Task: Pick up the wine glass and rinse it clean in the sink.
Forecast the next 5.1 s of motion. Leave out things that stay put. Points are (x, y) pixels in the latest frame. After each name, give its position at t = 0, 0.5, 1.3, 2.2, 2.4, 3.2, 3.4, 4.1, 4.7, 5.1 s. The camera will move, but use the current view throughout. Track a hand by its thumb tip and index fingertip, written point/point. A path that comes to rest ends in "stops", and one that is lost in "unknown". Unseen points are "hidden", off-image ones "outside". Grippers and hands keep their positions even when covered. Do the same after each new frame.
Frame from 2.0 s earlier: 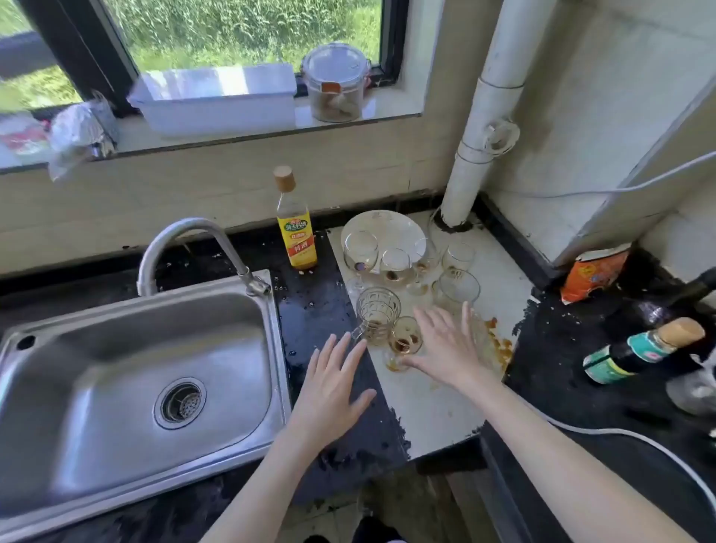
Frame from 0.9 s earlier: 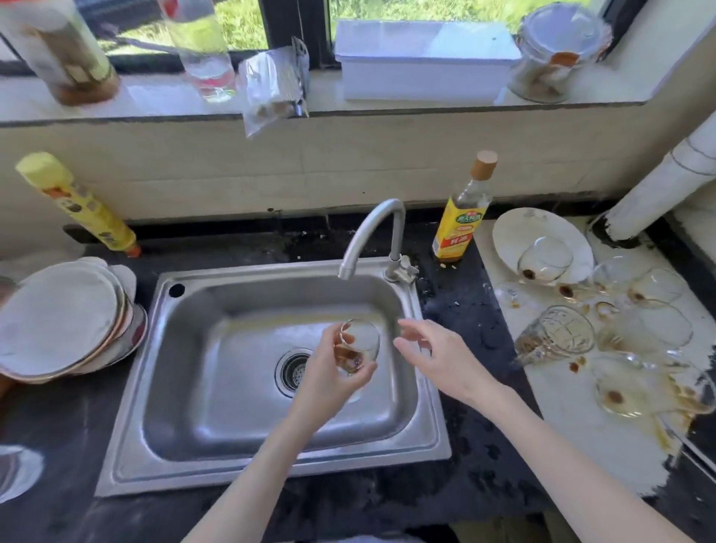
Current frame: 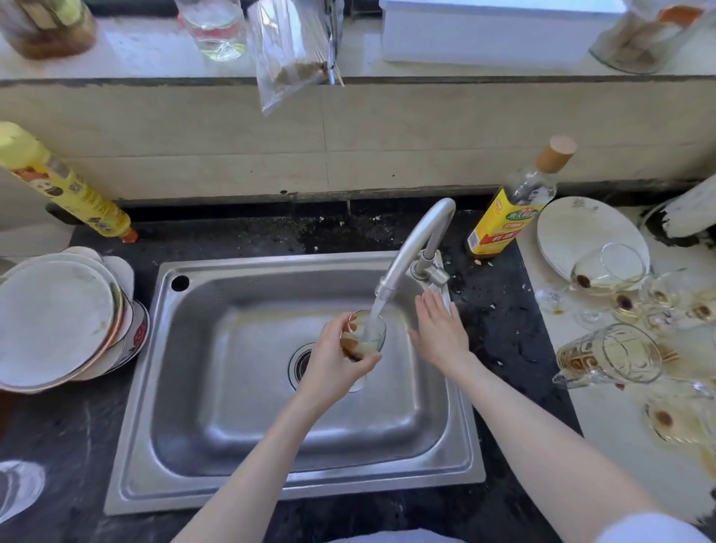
small stemmed wine glass: (362, 339) (361, 346) (369, 353) (369, 365) (366, 361) (376, 350) (369, 344) (345, 347) (339, 342) (333, 312)
left hand: (379, 358)/(362, 317) (371, 344)/(352, 322) (369, 345)/(360, 323) (364, 362)/(362, 356) (363, 359)/(357, 350) (381, 351)/(367, 313) (379, 354)/(368, 315) (334, 311)/(342, 330) (322, 319)/(337, 354) (339, 301)/(310, 288)
right hand: (411, 322)/(421, 290) (391, 325)/(383, 323) (380, 329)/(363, 325) (382, 335)/(360, 364) (365, 337)/(356, 358) (401, 310)/(355, 343) (387, 316)/(351, 338) (361, 341)/(352, 358) (365, 330)/(356, 323) (376, 328)/(374, 331)

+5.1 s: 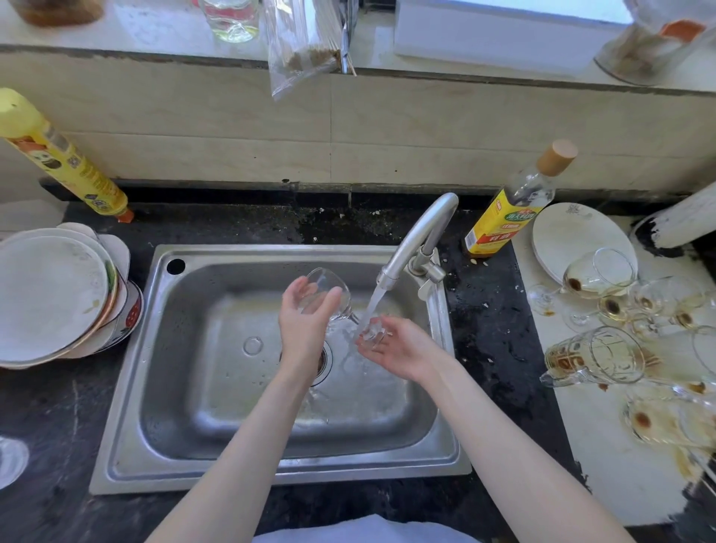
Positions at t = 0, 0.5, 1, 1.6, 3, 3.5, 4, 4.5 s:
small stemmed wine glass: (331, 301) (342, 302) (366, 313) (369, 318) (376, 322) (384, 331) (381, 319) (380, 325)
left hand: (338, 290)/(309, 276) (357, 296)/(336, 269) (387, 320)/(365, 285) (375, 291)/(360, 283) (384, 337)/(381, 297) (378, 340)/(372, 334) (370, 337)/(372, 333) (377, 341)/(377, 335)
right hand: (372, 320)/(371, 323) (357, 344)/(348, 336) (358, 336)/(360, 315) (387, 281)/(342, 310) (400, 288)/(375, 341) (388, 289)/(356, 320) (391, 284)/(364, 303) (370, 293)/(358, 310)

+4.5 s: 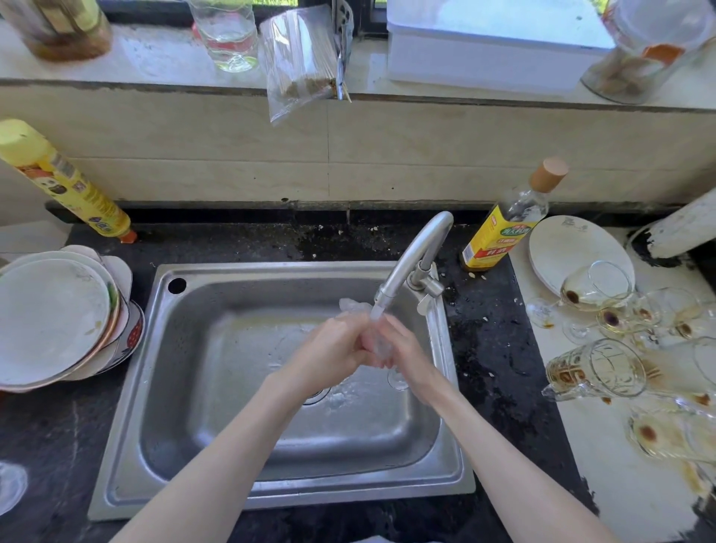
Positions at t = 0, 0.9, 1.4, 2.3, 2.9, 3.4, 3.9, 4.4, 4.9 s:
small stemmed wine glass: (379, 343) (381, 350) (386, 351) (382, 352) (379, 343) (364, 328) (371, 326) (368, 313) (367, 331)
metal faucet lever: (426, 302) (426, 302) (426, 302) (426, 302) (426, 302) (426, 302) (433, 296) (437, 285) (437, 286)
left hand: (376, 359)/(376, 352) (371, 376)/(388, 373) (364, 370)/(373, 372) (369, 369)/(367, 364) (387, 362)/(374, 305) (380, 343)/(363, 304) (386, 348)/(370, 301) (383, 331)/(371, 286) (386, 341)/(352, 321)
right hand: (368, 311)/(357, 327) (380, 310)/(354, 339) (386, 303)/(364, 351) (382, 311)/(356, 353) (395, 312)/(355, 323) (420, 321)/(410, 321) (430, 305)/(417, 299) (459, 278)/(436, 284) (384, 331)/(379, 341)

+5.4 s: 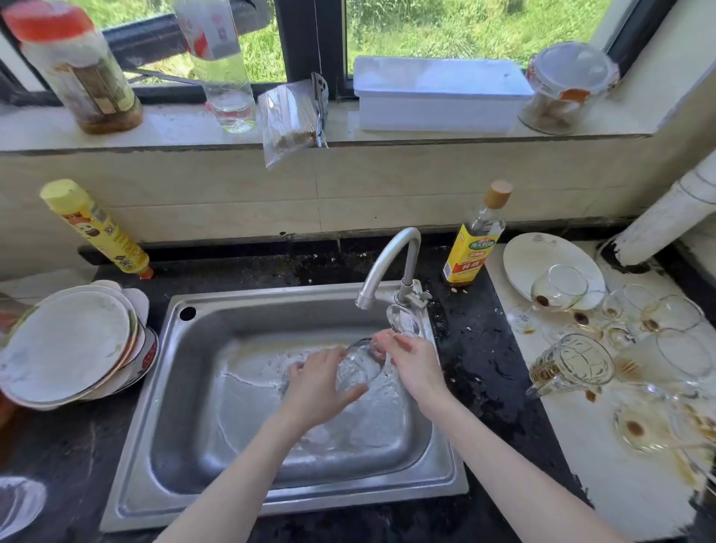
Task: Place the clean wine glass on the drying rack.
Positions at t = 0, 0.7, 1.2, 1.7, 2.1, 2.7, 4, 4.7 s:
small stemmed wine glass: (367, 358) (479, 433) outside hidden hidden hidden hidden hidden
left hand: (366, 378)/(346, 342) (402, 446)/(391, 411) outside unknown
right hand: (379, 332)/(372, 336) (478, 424)/(472, 421) outside unknown

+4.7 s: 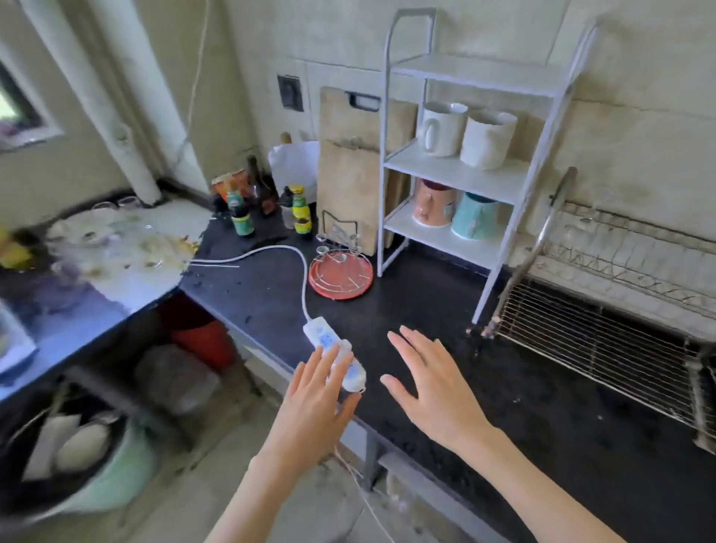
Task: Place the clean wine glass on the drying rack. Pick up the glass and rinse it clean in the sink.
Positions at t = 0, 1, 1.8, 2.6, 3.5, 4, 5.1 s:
patterned glass mug with handle: (80, 255) (80, 255) (79, 246) outside outside outside outside
left hand: (358, 392)/(347, 362) outside (75, 258)/(77, 268) outside outside outside outside
right hand: (383, 373)/(388, 338) (52, 289)/(58, 265) (85, 239)/(98, 237) outside outside outside outside

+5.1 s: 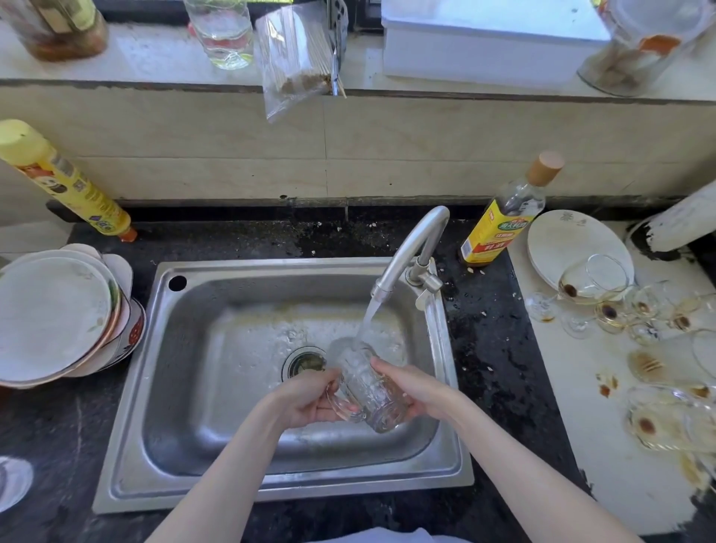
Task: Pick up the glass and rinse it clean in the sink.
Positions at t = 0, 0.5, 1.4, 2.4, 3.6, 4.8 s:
patterned glass mug with handle: (366, 384) (365, 350) (352, 343) (352, 367) (359, 333) (360, 353)
left hand: (344, 369)/(347, 391) (340, 349)/(345, 364) (328, 345)/(333, 356) (322, 346)/(329, 363) (333, 348)/(339, 345) (366, 334)/(352, 331)
right hand: (365, 358)/(364, 380) (379, 374)/(369, 334) (372, 358)/(361, 325) (366, 354)/(354, 355) (375, 354)/(360, 320) (375, 315)/(352, 328)

